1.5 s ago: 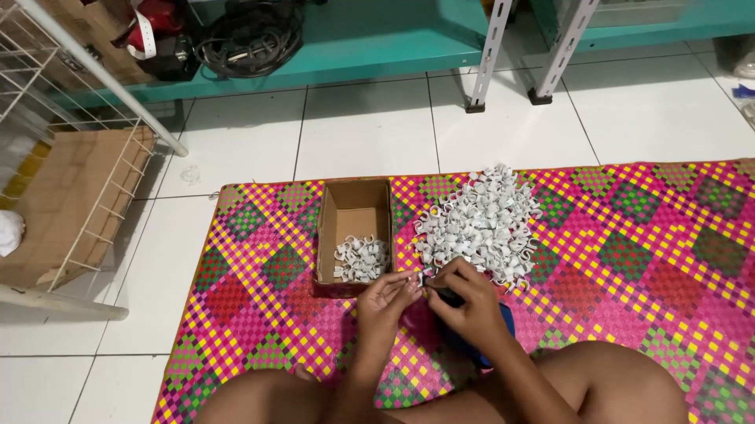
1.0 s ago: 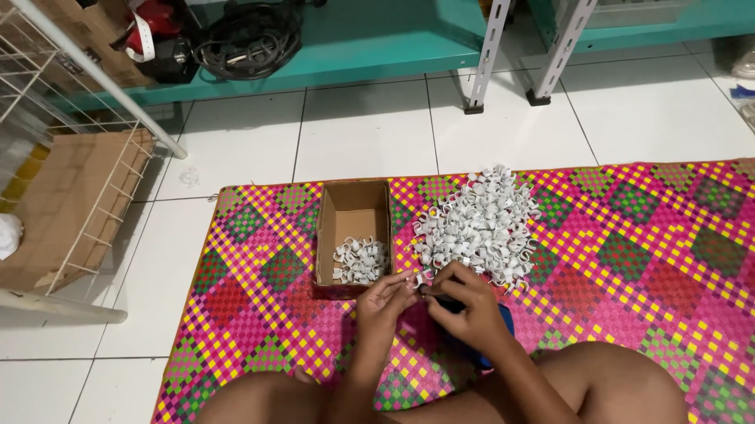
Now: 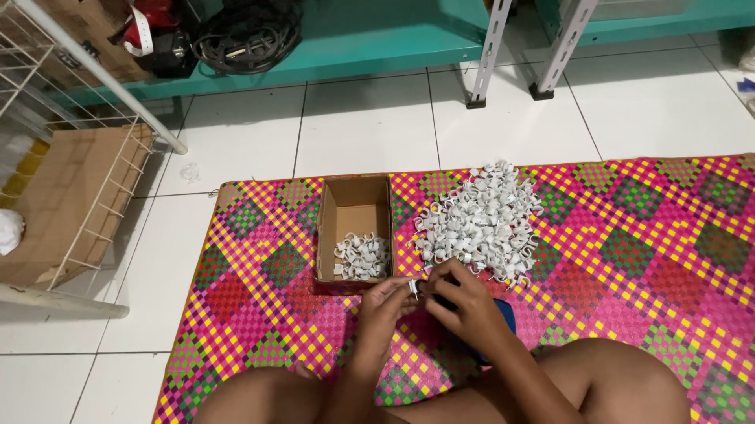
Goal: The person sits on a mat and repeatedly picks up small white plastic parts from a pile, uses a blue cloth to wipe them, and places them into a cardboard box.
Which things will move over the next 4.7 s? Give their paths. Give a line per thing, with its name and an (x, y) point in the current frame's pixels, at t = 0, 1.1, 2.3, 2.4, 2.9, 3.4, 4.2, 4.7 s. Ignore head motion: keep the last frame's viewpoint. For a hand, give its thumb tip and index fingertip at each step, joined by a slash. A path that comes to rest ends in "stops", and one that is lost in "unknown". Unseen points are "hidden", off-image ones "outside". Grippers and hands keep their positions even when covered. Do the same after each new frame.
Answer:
blue and black cloth: (484, 324) (488, 317) (484, 320) (486, 320) (484, 322) (484, 323) (490, 316) (534, 320)
left hand: (408, 291)/(413, 279) (410, 290)/(420, 275) (418, 289)/(416, 273) (416, 289)/(416, 272) (418, 289)/(416, 271) (420, 289)/(418, 272) (358, 259)/(352, 236) (420, 284)/(422, 278)
right hand: (428, 303)/(427, 294) (420, 300)/(419, 288) (426, 286)/(426, 276) (424, 294)/(422, 284) (432, 288)/(432, 276) (433, 283)/(434, 273) (528, 274)/(519, 259) (613, 282)/(607, 266)

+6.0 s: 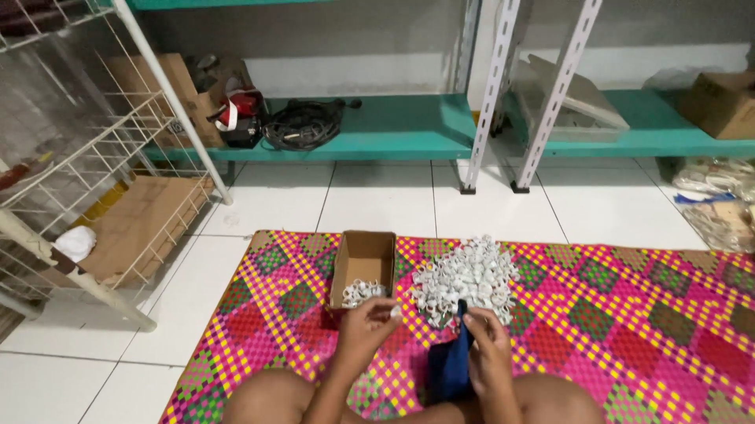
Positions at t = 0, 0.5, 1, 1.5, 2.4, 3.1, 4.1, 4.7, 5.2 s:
blue and black cloth: (451, 363) (426, 380) (426, 376) (424, 387) (404, 383) (420, 387) (421, 381) (414, 380) (414, 383)
small white plastic clip: (395, 312) (412, 343) (414, 341) (406, 343) (402, 341) (402, 346) (403, 342) stops
left hand: (400, 321)/(398, 305) (403, 348)/(403, 341) (412, 351)/(407, 340) (403, 355)/(398, 331) (401, 350)/(391, 327) (403, 355)/(396, 326) (403, 349)/(398, 331) (394, 339)/(396, 329) (397, 341)/(399, 331)
right hand: (469, 323)/(468, 312) (418, 360)/(418, 347) (415, 355)/(421, 348) (423, 357)/(421, 350) (403, 362)/(403, 351) (423, 353)/(420, 346) (428, 350)/(425, 342) (411, 356)/(414, 344) (411, 356)/(415, 348)

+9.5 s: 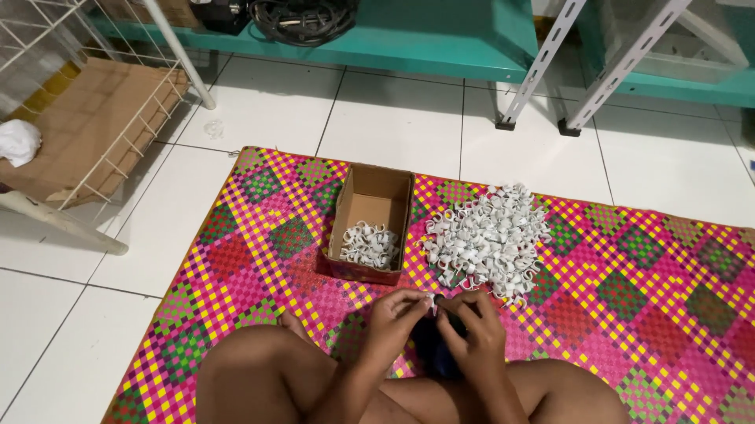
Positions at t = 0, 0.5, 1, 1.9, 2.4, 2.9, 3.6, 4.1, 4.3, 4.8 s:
left hand: (426, 306)/(431, 298) (425, 307)/(428, 298) (425, 308)/(428, 294) (425, 306)/(429, 294) (422, 300)/(430, 294) (417, 301)/(418, 288) (418, 303)/(424, 292) stops

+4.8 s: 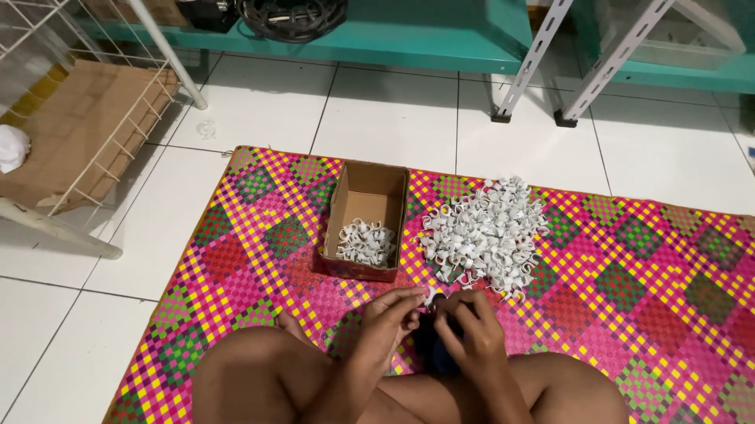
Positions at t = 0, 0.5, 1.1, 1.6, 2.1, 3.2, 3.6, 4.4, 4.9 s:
blue and black cloth: (439, 339) (437, 342) (440, 340) (441, 341) (440, 341) (444, 339) (471, 341) (489, 347) (492, 340)
left hand: (417, 301)/(424, 292) (416, 302)/(425, 293) (419, 304)/(428, 293) (423, 308)/(432, 299) (426, 311)/(432, 303) (428, 311)/(432, 296) (364, 252)/(365, 230) (439, 277)/(435, 271) (439, 282)/(433, 280)
right hand: (438, 319)/(439, 307) (432, 328)/(434, 317) (440, 320)/(441, 308) (445, 318)/(446, 308) (446, 318)/(444, 309) (461, 304)/(460, 299) (503, 304)/(500, 296) (545, 367)/(541, 354) (550, 351)/(547, 336)

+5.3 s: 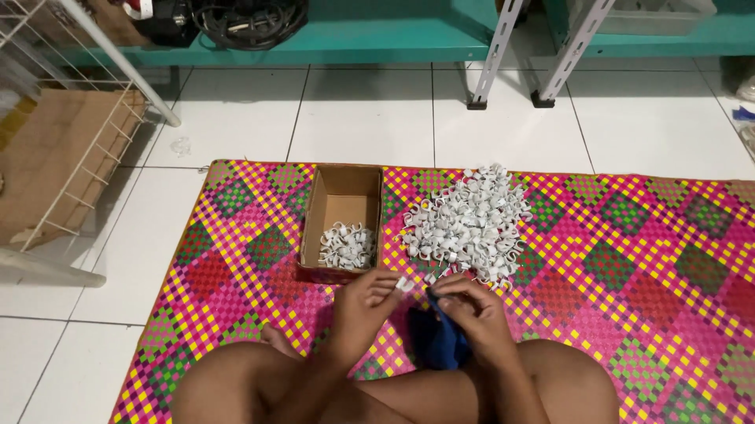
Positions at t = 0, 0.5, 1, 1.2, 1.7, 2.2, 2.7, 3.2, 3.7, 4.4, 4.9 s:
blue and black cloth: (444, 336) (417, 341) (417, 335) (422, 337) (422, 337) (418, 334) (427, 337) stops
left hand: (401, 300)/(401, 278) (393, 308)/(388, 298) (397, 301)/(394, 300) (400, 302)/(393, 303) (405, 304)/(403, 283) (399, 298)/(402, 280) (405, 302)/(406, 281) (403, 300)/(405, 284) (403, 300)/(400, 280) (406, 302)/(401, 283) (401, 299)/(402, 274)
right hand: (443, 306)/(438, 296) (410, 316)/(413, 305) (413, 307)/(420, 293) (423, 302)/(421, 295) (420, 306)/(425, 296) (410, 305)/(415, 300) (426, 305)/(421, 297) (419, 304)/(425, 294) (420, 306)/(416, 294) (416, 305)/(423, 293) (420, 306)/(422, 291)

